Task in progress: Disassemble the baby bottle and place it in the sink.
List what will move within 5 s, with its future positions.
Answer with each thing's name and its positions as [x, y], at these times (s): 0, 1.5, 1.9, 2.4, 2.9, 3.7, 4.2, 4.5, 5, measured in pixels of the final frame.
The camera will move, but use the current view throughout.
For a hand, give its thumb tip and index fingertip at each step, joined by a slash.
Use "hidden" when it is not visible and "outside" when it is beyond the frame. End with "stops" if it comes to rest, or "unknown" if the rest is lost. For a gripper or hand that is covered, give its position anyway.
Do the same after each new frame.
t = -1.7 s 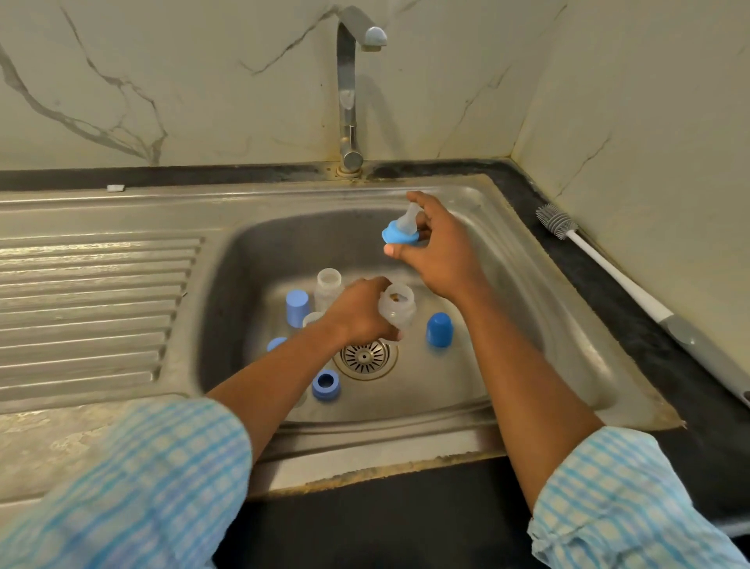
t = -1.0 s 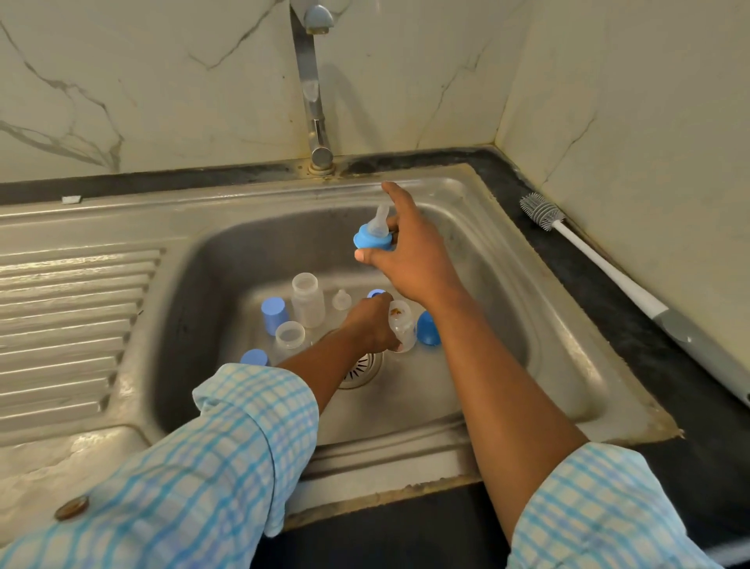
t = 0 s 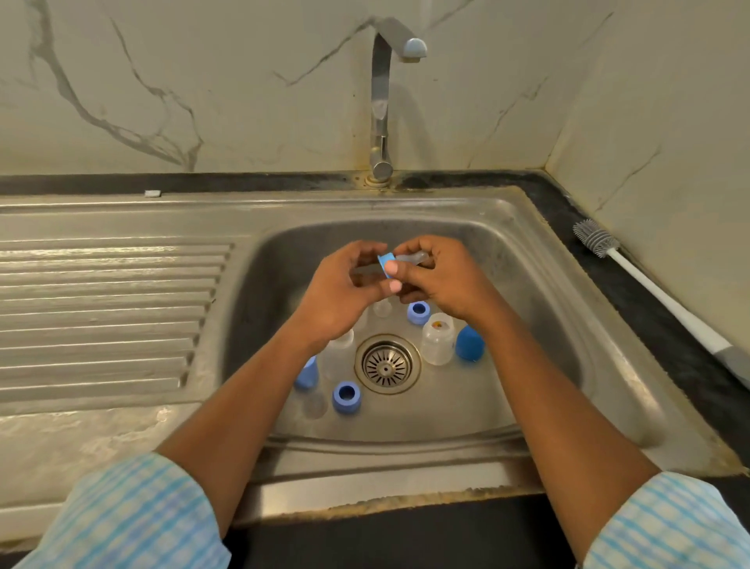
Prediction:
bright blue bottle collar ring: [387, 264] [379, 272] [378, 265] [381, 262] [380, 267] [381, 270] [385, 273] [386, 282] [379, 269]
clear silicone bottle nipple: [408, 258] [394, 272] [392, 265] [394, 258] [395, 263] [395, 262] [397, 265] [398, 280] [392, 268]
left hand: [397, 285]/[384, 248] [378, 283]/[378, 246] [378, 277]/[374, 239] [380, 275]/[377, 240] [375, 278]/[377, 241] [372, 247]/[383, 256] [374, 255]/[394, 261] [380, 273]/[387, 261] [372, 264]/[380, 247]
right hand: [386, 265]/[391, 255] [393, 281]/[388, 265] [396, 268]/[387, 256] [396, 255]/[398, 254] [394, 265]/[390, 260] [399, 258]/[392, 240] [393, 263]/[398, 266] [397, 282]/[395, 281] [392, 265]/[389, 261]

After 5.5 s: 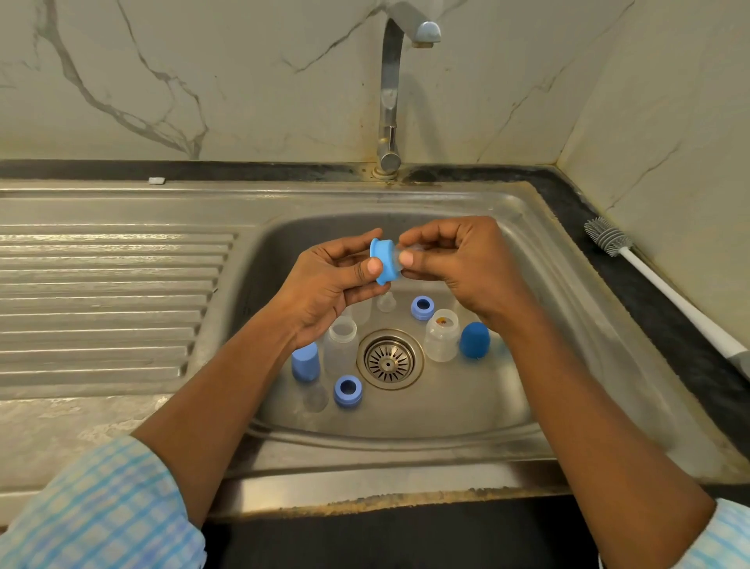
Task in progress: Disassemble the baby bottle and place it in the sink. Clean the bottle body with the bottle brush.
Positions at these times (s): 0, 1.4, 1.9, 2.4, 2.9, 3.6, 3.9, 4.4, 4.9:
bright blue bottle collar ring: [383, 260] [381, 252] [387, 254] [400, 256] [469, 344] [479, 373] [477, 377] [476, 390] [476, 390]
clear silicone bottle nipple: [401, 257] [395, 251] [403, 251] [392, 273] [422, 321] [431, 354] [434, 367] [440, 385] [440, 385]
left hand: [378, 265]/[383, 236] [383, 271]/[375, 234] [381, 257]/[382, 233] [388, 256]/[394, 242] [430, 337]/[426, 326] [439, 379]/[445, 366] [441, 385]/[443, 369] [425, 365]/[416, 357] [388, 326]/[390, 333]
right hand: [399, 258]/[401, 237] [400, 251]/[396, 241] [405, 239]/[407, 241] [404, 261]/[410, 235] [466, 358]/[475, 342] [473, 377]/[492, 355] [474, 382]/[491, 364] [484, 377]/[497, 370] [545, 264]/[541, 256]

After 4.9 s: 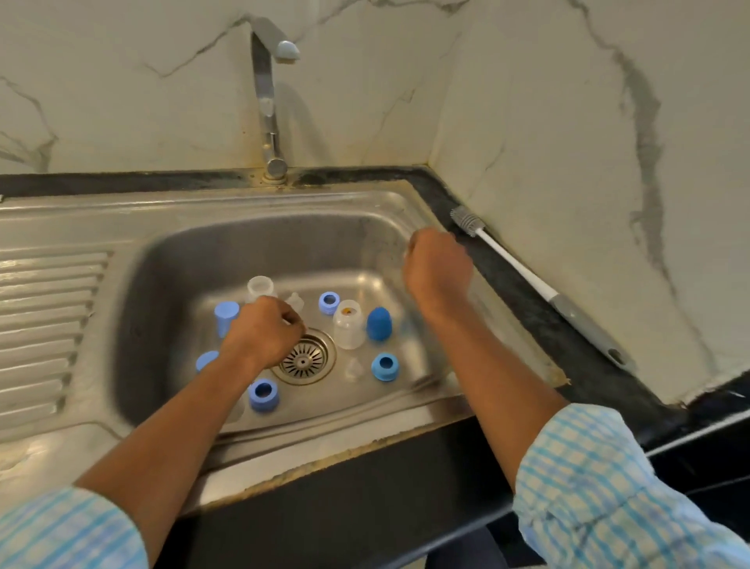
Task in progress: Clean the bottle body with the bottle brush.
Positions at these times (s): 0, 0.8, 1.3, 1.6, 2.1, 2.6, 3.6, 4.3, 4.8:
grey and white bottle brush: [541, 286] [467, 247] [374, 284] [382, 281] [366, 268] [357, 277] [332, 293] [315, 275] [328, 286]
slim clear baby bottle body: [261, 290] [261, 290] [261, 290] [254, 281] [165, 250] [205, 251] [115, 231] [117, 235] [159, 234]
left hand: [296, 323]/[299, 330] [262, 301]/[263, 307] [253, 297]/[238, 285] [281, 302]/[260, 289] [218, 276]/[197, 242] [253, 287]/[250, 228] [160, 216]/[149, 198] [165, 206]/[186, 216] [197, 221]/[214, 206]
right hand: [423, 249]/[420, 243] [433, 228]/[427, 220] [341, 280]/[332, 277] [346, 266]/[340, 268] [322, 261]/[311, 263] [306, 267]/[298, 275] [281, 266]/[290, 290] [258, 260]/[263, 274] [271, 254]/[267, 277]

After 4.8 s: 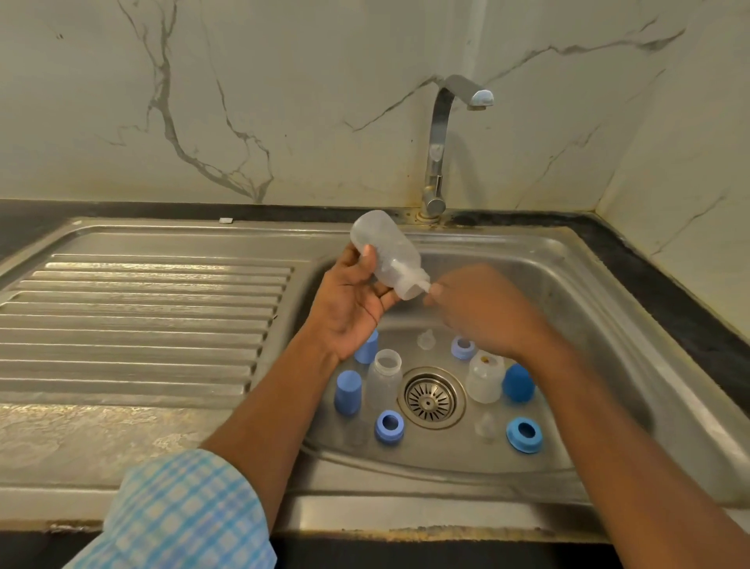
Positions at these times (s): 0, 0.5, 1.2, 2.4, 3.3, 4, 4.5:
grey and white bottle brush: [504, 328] [492, 328] [496, 334] [502, 339] [515, 336] [499, 313] [512, 337]
slim clear baby bottle body: [388, 252] [370, 269] [375, 254] [373, 248] [352, 238] [375, 256] [359, 244]
left hand: [371, 249]/[383, 237] [380, 250]/[357, 255] [367, 250]/[376, 234] [376, 255]/[365, 223] [348, 240]/[348, 223] [380, 244]/[393, 256] [360, 246]/[346, 222]
right hand: [431, 287]/[424, 308] [419, 295]/[417, 294] [415, 292]/[416, 299] [430, 289]/[422, 313] [439, 291]/[435, 314] [424, 280]/[426, 282] [435, 294]/[439, 317]

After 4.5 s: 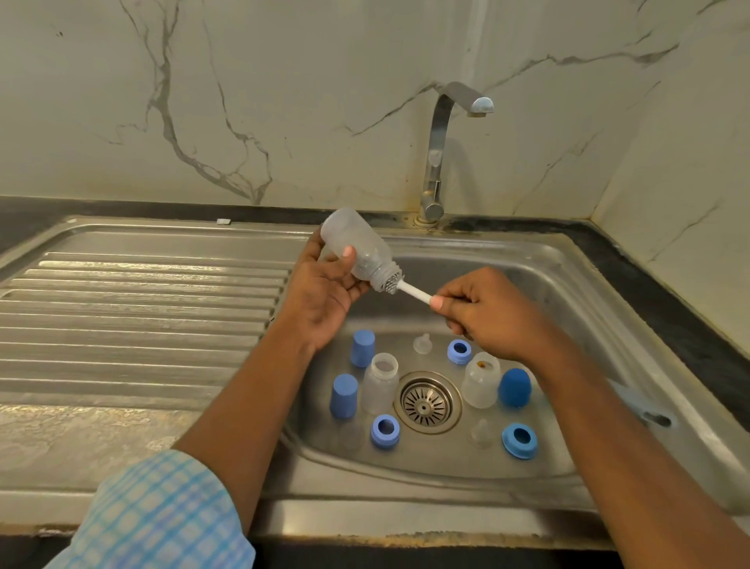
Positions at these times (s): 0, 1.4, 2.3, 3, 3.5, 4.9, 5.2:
grey and white bottle brush: [510, 343] [511, 349] [494, 320] [497, 327] [501, 349] [507, 330] [515, 328]
slim clear baby bottle body: [359, 248] [350, 246] [373, 255] [354, 257] [367, 250] [327, 253] [337, 250]
left hand: [358, 249]/[345, 225] [336, 238]/[339, 225] [371, 242]/[362, 249] [356, 256]/[335, 244] [362, 259]/[359, 229] [348, 245]/[324, 243] [357, 243]/[329, 243]
right hand: [433, 299]/[437, 322] [431, 304]/[428, 328] [420, 290]/[422, 279] [419, 292]/[420, 304] [431, 288]/[422, 315] [435, 287]/[411, 275] [428, 282]/[410, 263]

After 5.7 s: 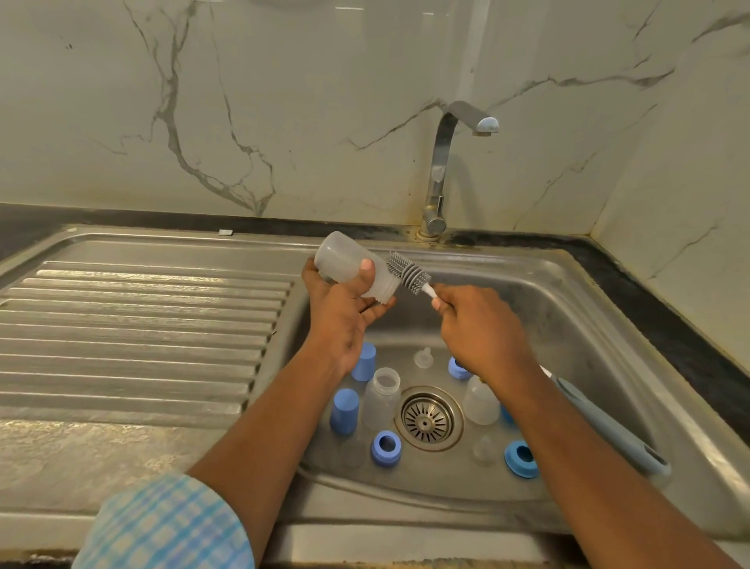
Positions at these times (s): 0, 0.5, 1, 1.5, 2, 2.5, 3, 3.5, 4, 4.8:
grey and white bottle brush: [516, 352] [512, 350] [502, 349] [513, 352] [513, 355] [504, 349] [497, 355] [502, 352] [500, 348] [506, 348]
slim clear baby bottle body: [355, 265] [349, 271] [340, 271] [350, 264] [344, 255] [338, 257] [330, 259] [335, 249] [337, 253] [337, 260]
left hand: [371, 266]/[334, 252] [369, 268]/[331, 258] [360, 266]/[325, 262] [366, 262]/[352, 258] [359, 260]/[343, 244] [356, 255]/[357, 252] [349, 259]/[352, 255] [347, 251]/[350, 246] [353, 251]/[364, 255] [356, 259]/[364, 258]
right hand: [438, 294]/[428, 297] [434, 296]/[432, 316] [426, 296]/[422, 310] [439, 294]/[434, 311] [435, 298]/[444, 324] [423, 297]/[420, 315] [418, 299]/[425, 326] [427, 296]/[431, 323] [418, 301]/[414, 315] [426, 296]/[436, 323]

